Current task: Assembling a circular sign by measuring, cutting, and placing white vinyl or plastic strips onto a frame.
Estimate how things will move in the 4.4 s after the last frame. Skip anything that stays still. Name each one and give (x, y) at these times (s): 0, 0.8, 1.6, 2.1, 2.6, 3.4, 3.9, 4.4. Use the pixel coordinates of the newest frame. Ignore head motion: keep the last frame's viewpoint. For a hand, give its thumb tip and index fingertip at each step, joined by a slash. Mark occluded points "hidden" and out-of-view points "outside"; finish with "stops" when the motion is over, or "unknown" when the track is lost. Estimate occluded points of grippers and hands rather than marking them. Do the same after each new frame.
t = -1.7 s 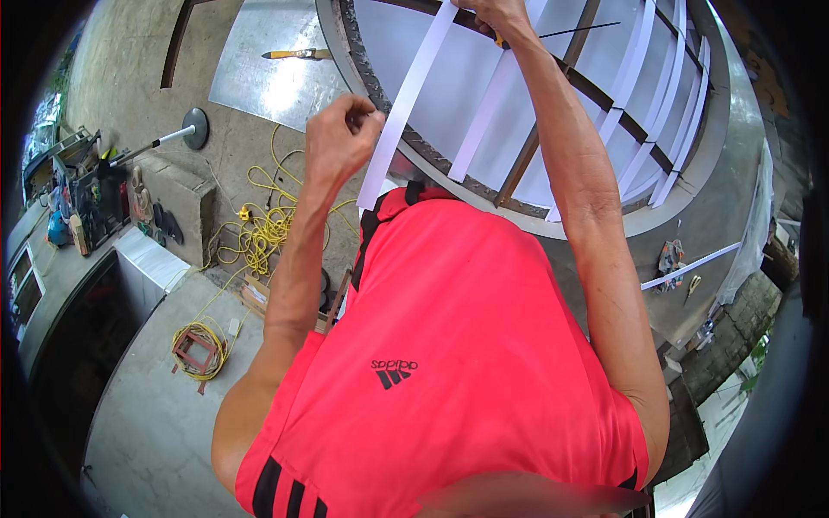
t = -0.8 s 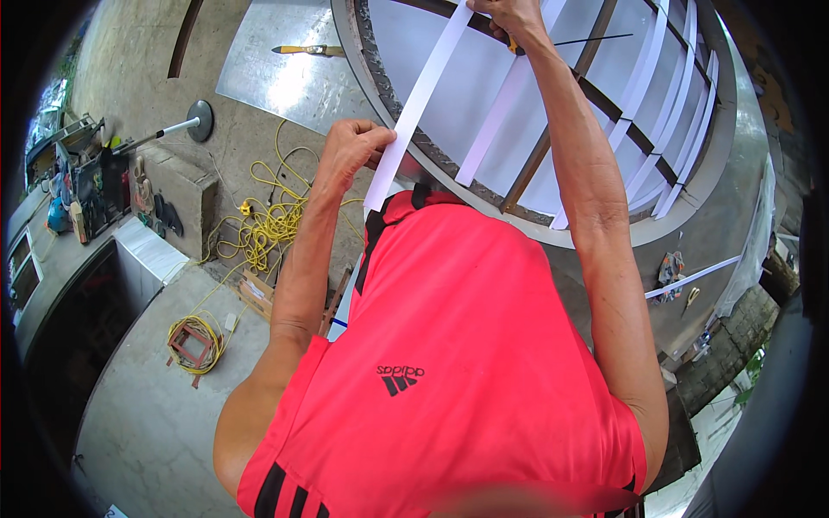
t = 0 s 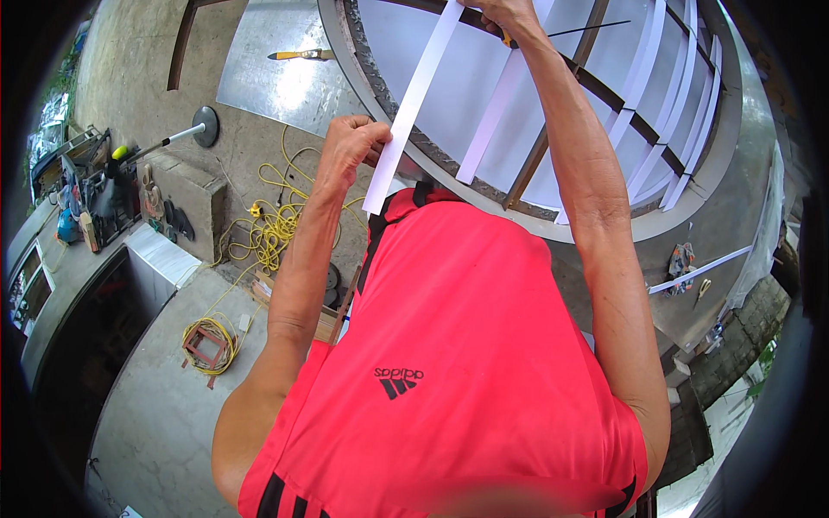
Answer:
white plastic strip: (427, 65) (426, 67) (425, 67) (428, 61) (424, 67) (425, 62) (428, 60) (534, 123)
yellow and black utility knife: (506, 35) (505, 36) (505, 36) (503, 35) (503, 38) (503, 34) (498, 29) (612, 102)
left hand: (386, 133)/(387, 139) (397, 148)/(395, 152) (399, 148)/(388, 150) (396, 147)/(386, 152) (394, 148)/(387, 152) (391, 147)/(382, 152) (390, 161)/(394, 161) (444, 220)/(448, 216)
right hand: (465, 0)/outside outside outside outside outside outside outside (614, 62)/(625, 43)

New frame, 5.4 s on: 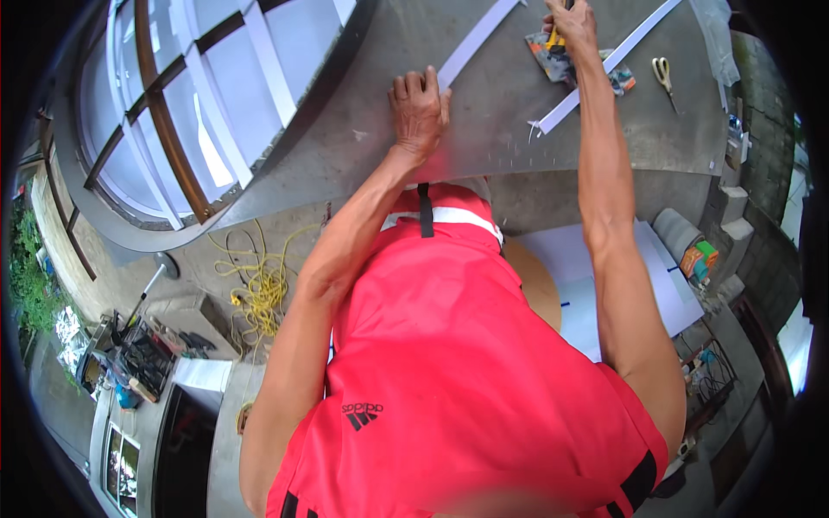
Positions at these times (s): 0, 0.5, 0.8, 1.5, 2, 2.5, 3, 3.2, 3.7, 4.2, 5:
white plastic strip: (490, 23) (467, 53) (472, 49) (479, 46) (489, 37) (492, 36) (493, 34) (495, 34) (512, 3) (512, 3) outside
white plastic strip: (615, 57) (615, 57) (615, 57) (615, 57) (615, 57) (615, 57) (615, 57) (615, 57) (615, 57) (642, 51) outside
yellow and black utility knife: (557, 31) (465, 91) (463, 89) (463, 85) (465, 84) (464, 88) (466, 95) (467, 97) (476, 121) (571, 104) (554, 95)
short white strip offcut: hidden hidden hidden hidden hidden hidden hidden hidden (422, 71) (412, 38) (397, 46)
left hand: (446, 95)/(429, 67) (441, 101)/(439, 79) (443, 102)/(438, 80) (444, 98)/(442, 78) (445, 97)/(443, 76) (445, 99)/(443, 77) (445, 98)/(442, 76) (445, 98)/(443, 76) (424, 86)/(414, 66) (410, 46)/(404, 36) (468, 54)/(456, 48)
right hand: (548, 1)/outside (459, 97)/(470, 98) (457, 95)/(470, 96) (457, 92)/(472, 93) (459, 94)/(475, 94) (460, 99)/(475, 98) (463, 105)/(477, 104) (463, 109)/(477, 107) (471, 125)/(481, 125) (551, 101)/(574, 104) (532, 86)/(541, 88)

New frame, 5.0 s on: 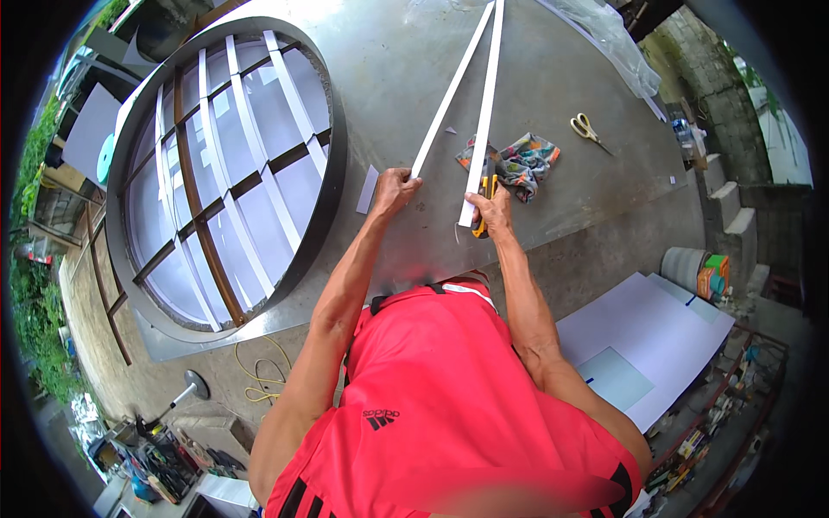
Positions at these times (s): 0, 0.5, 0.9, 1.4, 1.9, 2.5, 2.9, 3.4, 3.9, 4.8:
white plastic strip: (451, 91) (439, 112) (423, 104) (430, 76) (427, 118) (428, 123) (425, 122) (432, 99) (422, 96) hidden
white plastic strip: (488, 97) (452, 114) (425, 109) (430, 79) (431, 118) (431, 123) (428, 122) (435, 98) (429, 94) hidden
yellow and black utility knife: (487, 194) (453, 180) (434, 178) (429, 171) (432, 170) (434, 159) (432, 158) (449, 156) (425, 163) hidden
left hand: (419, 184)/(411, 182) (420, 183)/(418, 186) (421, 196)/(418, 192) (426, 209)/(415, 193) (418, 205)/(430, 208) (420, 203)/(431, 208) (416, 202)/(429, 207) (418, 204)/(433, 206) (413, 208)/(428, 216) (419, 153)/(417, 133)
right hand: (468, 194)/(477, 193) (435, 185)/(439, 180) (419, 184)/(420, 183) (410, 175)/(426, 171) (420, 172)/(432, 173) (420, 163)/(431, 168) (416, 160)/(429, 164) (432, 155)/(439, 156) (435, 173)/(417, 161) (489, 6)/(489, 1)

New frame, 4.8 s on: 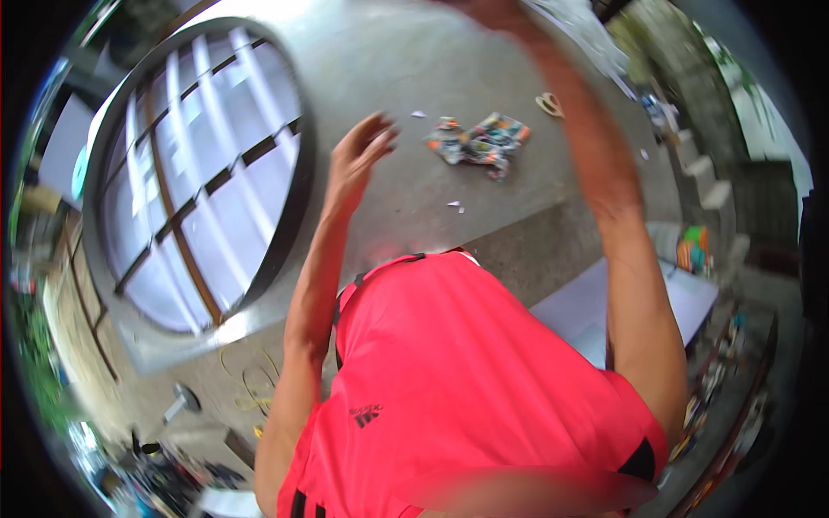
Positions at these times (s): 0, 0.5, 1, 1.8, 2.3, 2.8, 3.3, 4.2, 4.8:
white plastic strip: hidden hidden (492, 81) (368, 231) (372, 211) (374, 189) (374, 180) stops
white plastic strip: hidden hidden (493, 83) (369, 233) (373, 213) (375, 191) (375, 181) stops
yellow and black utility knife: hidden hidden outside (392, 122) (413, 96) (410, 91) (410, 90) (409, 92) (402, 90)
left hand: (387, 134)/(385, 116) (500, 68)/outside (444, 152)/(424, 113) (386, 163)/(366, 146) (389, 164)/(374, 148) (395, 119)/(378, 109) (392, 118)/(380, 107) (391, 118)/(383, 107) (393, 118)/(385, 102)

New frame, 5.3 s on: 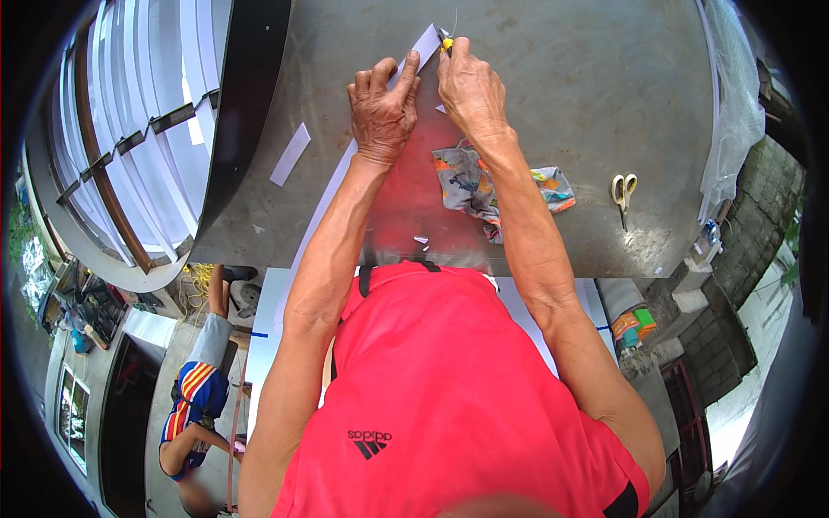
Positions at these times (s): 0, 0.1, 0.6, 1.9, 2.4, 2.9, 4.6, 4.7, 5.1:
white plastic strip: (337, 179) (336, 179) (338, 176) (346, 167) (345, 168) (345, 169) (283, 351) (391, 429) (405, 269)
white plastic strip: (337, 181) (336, 182) (338, 179) (348, 169) (346, 171) (346, 172) (287, 351) (394, 428) (409, 271)
yellow and black utility knife: (448, 45) (447, 45) (446, 51) (455, 48) (445, 42) (442, 42) (562, 134) stops
left hand: (416, 81)/(418, 55) (416, 81)/(419, 55) (413, 83)/(417, 56) (411, 76)/(390, 58) stops
right hand: (441, 57)/(458, 59) (441, 60)/(457, 59) (445, 75)/(459, 67) (450, 58)/(466, 63) (442, 57)/(459, 59) (442, 63)/(456, 61) (355, 368)/(324, 345) (447, 364)/(441, 343) (521, 269)/(518, 253)

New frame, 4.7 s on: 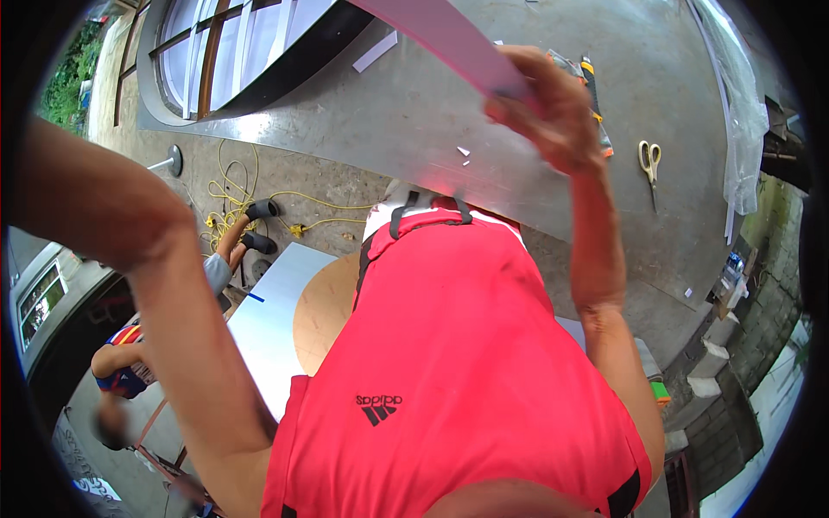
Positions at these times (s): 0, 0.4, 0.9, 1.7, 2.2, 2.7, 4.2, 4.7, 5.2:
white plastic strip: (434, 28) (444, 171) (466, 162) (488, 172) (510, 182) (513, 183) (533, 191) (527, 190) (517, 185)
white plastic strip: (437, 31) (447, 173) (469, 164) (491, 174) (513, 184) (516, 184) (537, 192) (544, 187) (531, 179)
yellow and black utility knife: (591, 88) (591, 88) (591, 88) (591, 88) (591, 88) (591, 88) (591, 88) (623, 162) (642, 233)
right hand: (488, 107)/(486, 68) (556, 217)/(554, 194) (559, 205)/(560, 185) (566, 213)/(572, 195) (597, 225)/(597, 212) (594, 223)/(591, 210) (623, 151)/(623, 148) (577, 76)/(578, 68) (626, 234)/(634, 220)

